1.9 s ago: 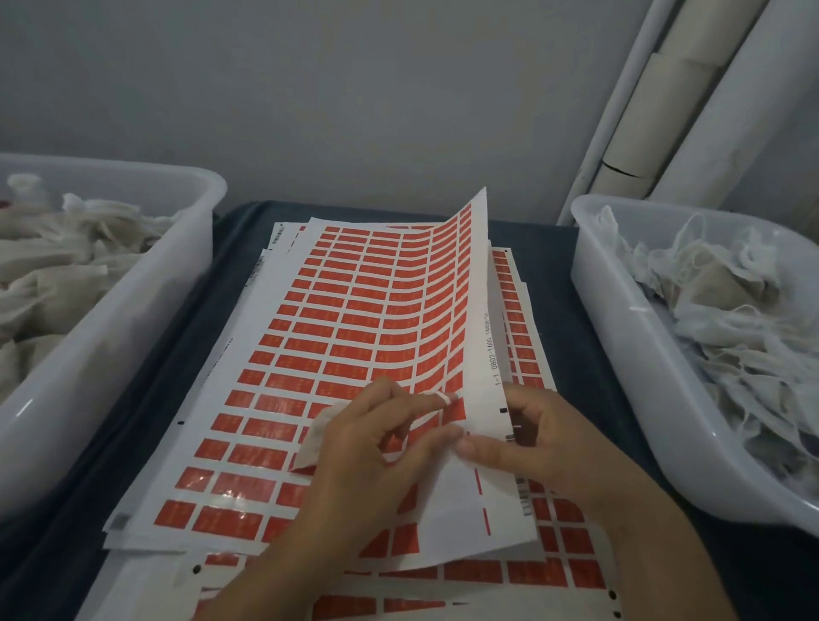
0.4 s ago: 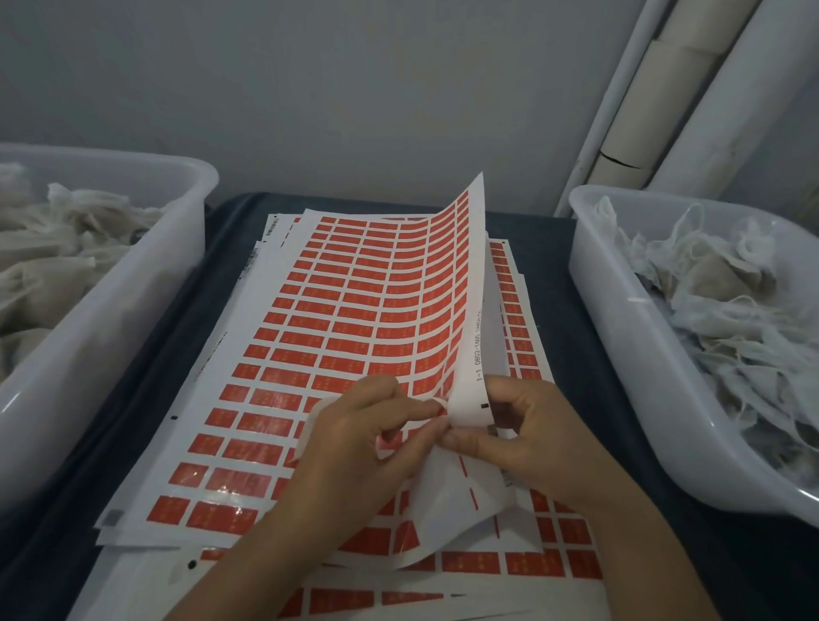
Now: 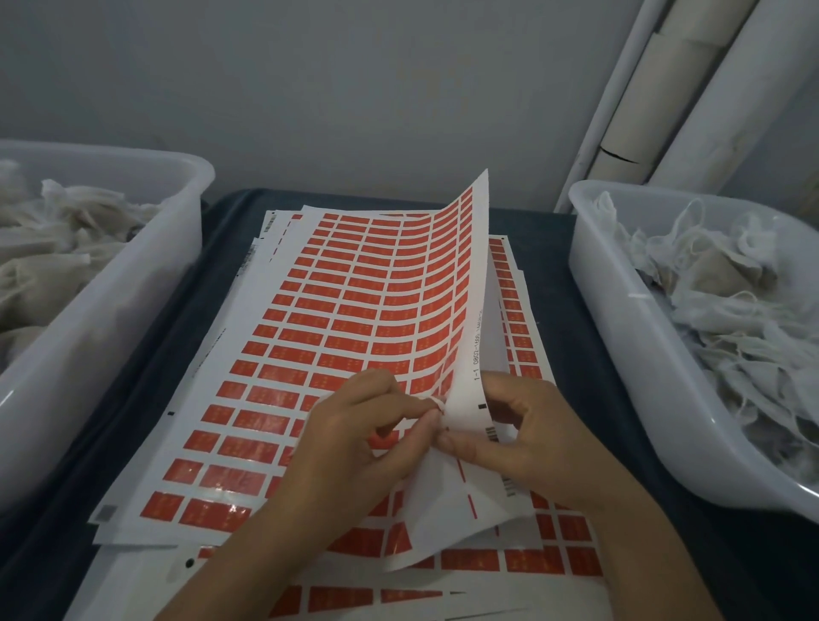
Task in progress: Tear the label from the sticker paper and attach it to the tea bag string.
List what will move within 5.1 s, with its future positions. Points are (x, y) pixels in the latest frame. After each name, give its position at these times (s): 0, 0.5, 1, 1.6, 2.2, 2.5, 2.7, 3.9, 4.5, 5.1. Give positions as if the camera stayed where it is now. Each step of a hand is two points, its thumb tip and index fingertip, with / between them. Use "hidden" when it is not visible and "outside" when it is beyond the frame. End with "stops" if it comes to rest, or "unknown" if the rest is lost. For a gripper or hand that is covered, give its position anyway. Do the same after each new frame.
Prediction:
white tea bag with string: hidden hidden hidden (304, 444) hidden hidden hidden (360, 447) hidden hidden
small red label: (434, 408) (399, 369) (444, 391) (447, 306) (493, 315) (430, 395) (428, 396) (411, 381) (433, 389) (438, 403)
left hand: (435, 421)/(441, 407) (387, 362)/(385, 365) (438, 425)/(436, 408) (445, 438)/(443, 426) (415, 387)/(414, 389) (412, 393)/(421, 397) (414, 392)/(420, 396) (401, 381)/(412, 388) (421, 397)/(427, 389) (442, 398)/(441, 379)
right hand: (440, 433)/(428, 391) (480, 423)/(473, 364) (452, 395)/(439, 408) (440, 397)/(448, 326) (500, 347)/(486, 318) (444, 400)/(430, 390) (444, 397)/(432, 388) (431, 394)/(426, 359) (445, 385)/(437, 385) (445, 393)/(437, 395)

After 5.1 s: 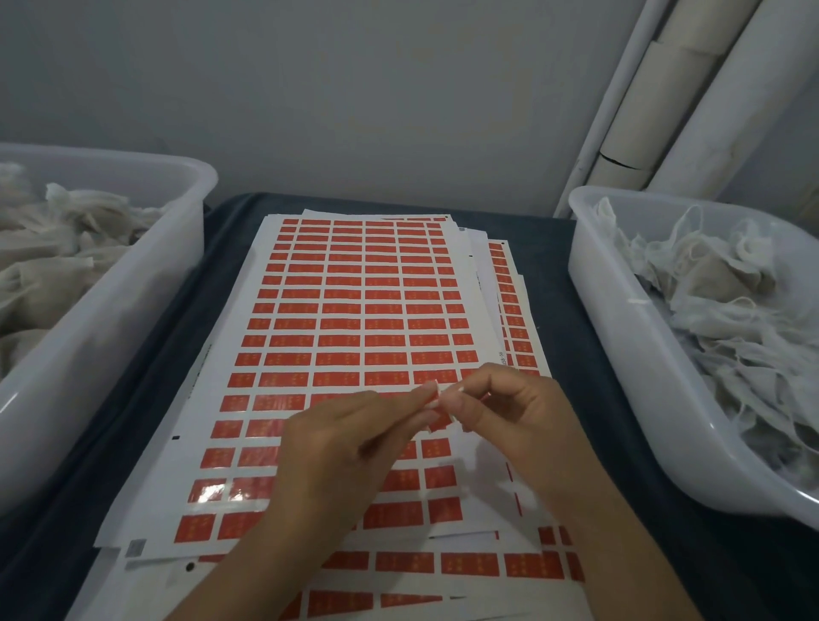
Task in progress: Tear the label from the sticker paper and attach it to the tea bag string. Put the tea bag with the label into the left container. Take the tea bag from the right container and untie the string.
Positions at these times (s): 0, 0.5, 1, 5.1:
small red label: (439, 407) (413, 376) (424, 384) hidden
left hand: (442, 402)/(442, 384) (392, 381)/(413, 383) (404, 394)/(423, 382) (469, 409)/(459, 407)
right hand: (446, 397)/(438, 399) (423, 400)/(417, 378) (441, 394)/(428, 378) (459, 375)/(445, 366)

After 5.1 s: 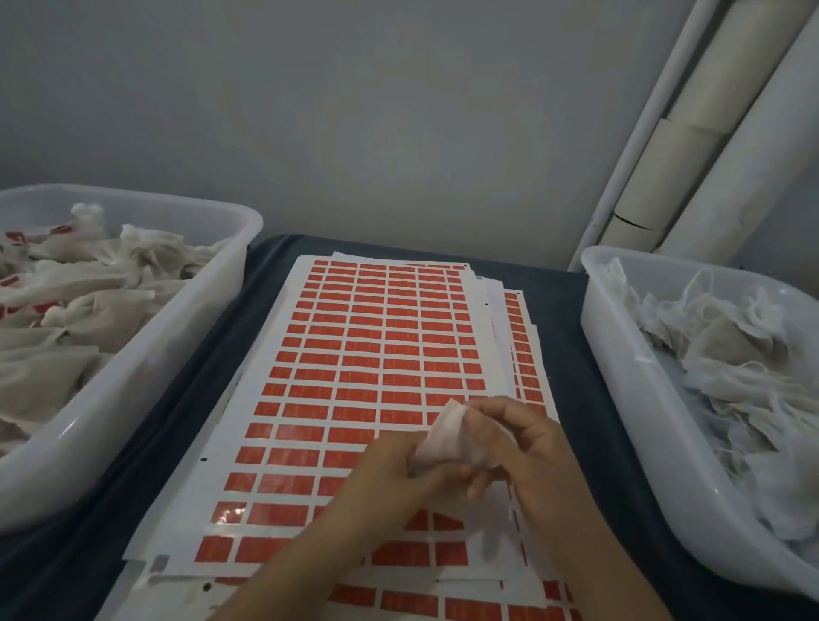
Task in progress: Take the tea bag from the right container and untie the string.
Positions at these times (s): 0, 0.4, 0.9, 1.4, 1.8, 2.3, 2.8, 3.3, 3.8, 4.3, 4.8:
white tea bag with string: (449, 442) (414, 437) (415, 452) (409, 447) (435, 461) (399, 419) (440, 478) (443, 482) (445, 480) (441, 470) (455, 448)
left hand: (478, 452)/(469, 450) (421, 422)/(416, 435) (459, 458)/(460, 413) (438, 416)/(438, 403) (418, 406)/(474, 461) (404, 407)/(410, 457) (458, 477)/(457, 494) (453, 480)/(462, 473) (452, 472)/(455, 460) (424, 439)/(420, 405) (440, 433)/(426, 425)
right hand: (471, 418)/(458, 409) (479, 419)/(475, 411) (445, 445)/(440, 445) (511, 405)/(493, 414) (469, 457)/(451, 458) (463, 421)/(459, 422) (435, 434)/(428, 429) (430, 439)/(424, 440) (441, 445)/(427, 438) (441, 441)/(409, 441) (449, 430)/(427, 439)

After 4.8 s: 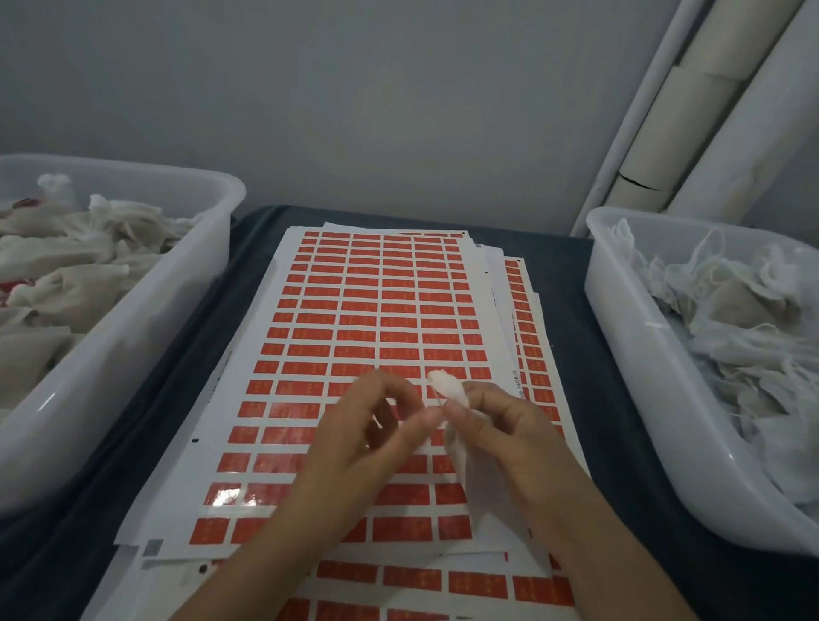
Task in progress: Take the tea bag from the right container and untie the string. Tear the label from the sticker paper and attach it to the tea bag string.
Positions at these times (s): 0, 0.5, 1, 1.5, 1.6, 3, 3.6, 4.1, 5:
white tea bag with string: (456, 423) (450, 448) (366, 435) (326, 445) (331, 443) hidden (378, 422) stops
small red label: (489, 413) (489, 413) (489, 413) (489, 413) (489, 413) (451, 399) (446, 394) (485, 315) (517, 351)
left hand: (439, 409)/(425, 400) (367, 369)/(377, 392) (352, 356)/(382, 380) (461, 404)/(460, 364) (470, 407)/(468, 359) (457, 403)/(459, 389) (450, 384)/(449, 370) (470, 435)/(464, 427) (435, 398)/(439, 405)
right hand: (449, 404)/(426, 415) (432, 423)/(434, 359) (521, 377)/(528, 359) (471, 407)/(473, 396) (468, 404)/(471, 392) (454, 426)/(460, 398) (488, 373)/(467, 408) (470, 383)/(484, 331) (521, 360)/(511, 331)

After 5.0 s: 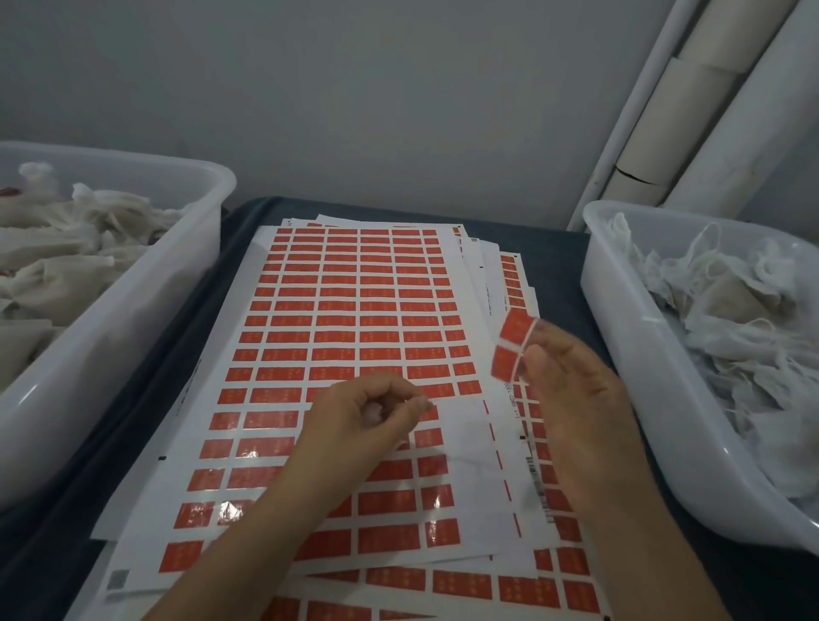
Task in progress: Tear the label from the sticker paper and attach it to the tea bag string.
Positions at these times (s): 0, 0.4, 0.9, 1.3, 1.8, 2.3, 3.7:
white tea bag with string: (374, 412) (377, 415) (379, 417) (379, 417) (380, 444) (381, 423) (389, 469)
small red label: (512, 346) (439, 408) (446, 402) (446, 402) (432, 391) (442, 396) (437, 383)
left hand: (429, 393)/(433, 400) (424, 397)/(432, 410) (422, 385)/(436, 408) (439, 399)/(442, 413) (428, 383)/(436, 398) (437, 396)/(439, 409) (422, 392)/(441, 381)
right hand: (516, 355)/(506, 325) (456, 400)/(435, 391) (458, 399)/(448, 388) (455, 400)/(446, 391) (454, 392)/(446, 363) (458, 396)/(453, 390) (456, 395)/(446, 373)

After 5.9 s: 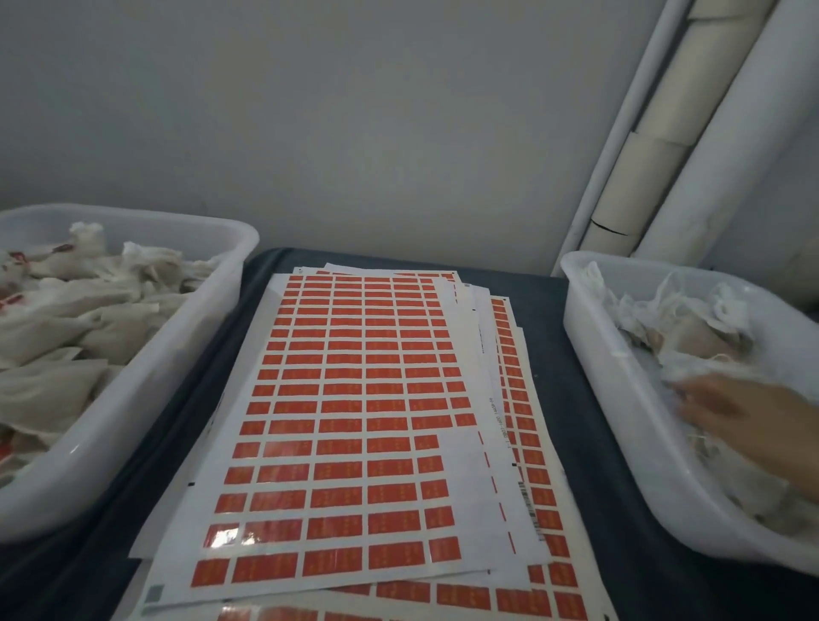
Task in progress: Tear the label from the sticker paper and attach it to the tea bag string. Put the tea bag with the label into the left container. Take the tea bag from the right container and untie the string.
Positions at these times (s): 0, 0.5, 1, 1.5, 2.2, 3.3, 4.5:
white tea bag with string: hidden hidden (685, 391) (702, 425) (708, 402) (383, 433) (412, 437)

